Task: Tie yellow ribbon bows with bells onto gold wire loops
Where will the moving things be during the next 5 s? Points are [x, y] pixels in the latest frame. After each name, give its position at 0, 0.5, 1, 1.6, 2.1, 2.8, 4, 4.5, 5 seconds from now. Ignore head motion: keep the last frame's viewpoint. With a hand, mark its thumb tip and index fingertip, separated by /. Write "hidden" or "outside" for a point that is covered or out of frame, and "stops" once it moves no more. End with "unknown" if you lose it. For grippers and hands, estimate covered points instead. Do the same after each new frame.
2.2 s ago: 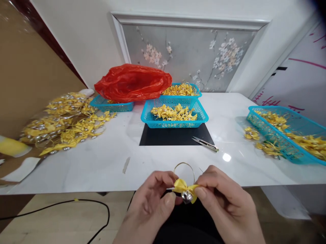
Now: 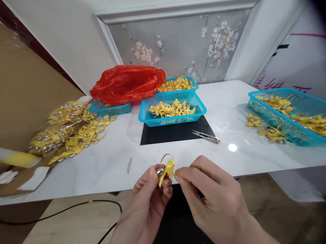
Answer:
yellow bow with bell and gold loop: [166, 169] [171, 176] [173, 179] [175, 181] [176, 181] [176, 184] [178, 186] stops
left hand: [160, 166]/[162, 169] [164, 168]/[171, 179] [165, 171]/[172, 179] [168, 175]/[173, 182] [170, 176]/[175, 182] [168, 180]/[174, 184] [170, 183]/[175, 194] [167, 183]/[175, 190] [166, 185]/[172, 188]
right hand: [185, 174]/[175, 182] [192, 172]/[179, 180] [189, 174]/[179, 182] [187, 181]/[177, 185] [187, 183]/[176, 185] [186, 186]/[178, 192] [182, 188]/[178, 194] [187, 187]/[180, 196] [185, 188]/[176, 193]

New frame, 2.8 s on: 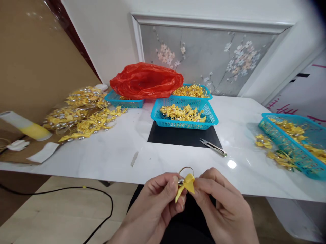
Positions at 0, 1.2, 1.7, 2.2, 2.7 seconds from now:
left hand: [181, 178]/[184, 184] [182, 181]/[184, 193] [181, 180]/[185, 189] [180, 182]/[183, 186] [177, 174]/[183, 194]

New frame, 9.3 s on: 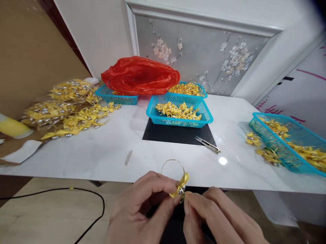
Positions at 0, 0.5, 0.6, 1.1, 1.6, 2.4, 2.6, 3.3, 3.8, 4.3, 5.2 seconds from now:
yellow bow with bell and gold loop: [180, 186] [181, 188] [181, 188] [182, 190] [186, 194] [185, 198] [187, 197] [182, 192] [183, 189] [180, 180] [176, 186]
needle with yellow thread: hidden hidden hidden [180, 180] [192, 180] [214, 157] [212, 159] [188, 180] hidden hidden hidden

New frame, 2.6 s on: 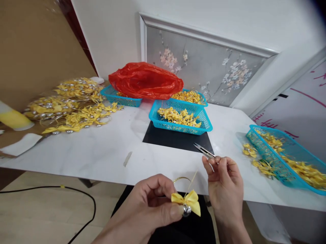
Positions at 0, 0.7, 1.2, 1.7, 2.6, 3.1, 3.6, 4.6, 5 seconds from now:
yellow bow with bell and gold loop: [186, 201] [182, 197] [183, 193] [180, 184] [176, 191] [176, 189] [177, 188] [169, 180] [170, 181]
needle with yellow thread: [211, 166] [188, 184] hidden hidden [270, 195] [276, 201] [216, 201] [169, 201] [179, 192]
left hand: [186, 210]/[175, 198] [178, 180]/[174, 195] [177, 188]/[172, 173] [186, 196]/[178, 185] [173, 186]/[179, 190] unknown
right hand: [223, 158]/[221, 163] [192, 195]/[186, 203] [191, 185]/[193, 203] [192, 190]/[176, 195] unknown

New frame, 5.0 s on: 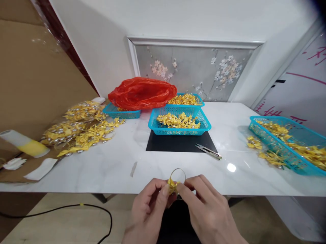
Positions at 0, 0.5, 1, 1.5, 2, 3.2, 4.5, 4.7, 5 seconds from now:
yellow bow with bell and gold loop: [174, 185] [173, 180] [179, 192] [177, 188] [177, 186] [169, 182] [179, 153] [184, 142] [182, 142]
metal thread snips: [209, 151] [209, 151] [209, 151] [209, 151] [209, 151] [202, 183] [190, 158] [194, 146] [206, 142]
needle with yellow thread: [183, 194] [194, 182] [203, 172] [206, 171] hidden hidden hidden [195, 136] [195, 136]
left hand: [173, 186]/[175, 195] [176, 186]/[181, 193] [175, 189]/[177, 203] [177, 185]/[170, 200] [180, 183]/[168, 194] [174, 186]/[168, 168] [185, 155]/[177, 142] [189, 143]/[181, 132] [178, 142]/[178, 126]
right hand: [184, 191]/[175, 186] [180, 191]/[169, 188] [203, 159]/[204, 162] [210, 161]/[208, 164] [229, 162]/[226, 164] [208, 188]/[201, 180] [196, 160]/[187, 157] [200, 148]/[192, 148] [207, 147]/[204, 141]

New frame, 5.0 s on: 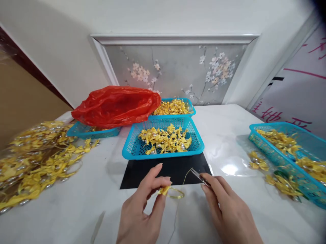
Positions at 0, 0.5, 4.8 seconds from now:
yellow bow with bell and gold loop: [167, 191] [167, 209] hidden
metal thread snips: [202, 178] [193, 182] hidden
left hand: [162, 188]/[161, 165] [156, 204]/[168, 188] unknown
right hand: [204, 187]/[200, 175] [196, 204]/[188, 193] [58, 174]/[62, 176]

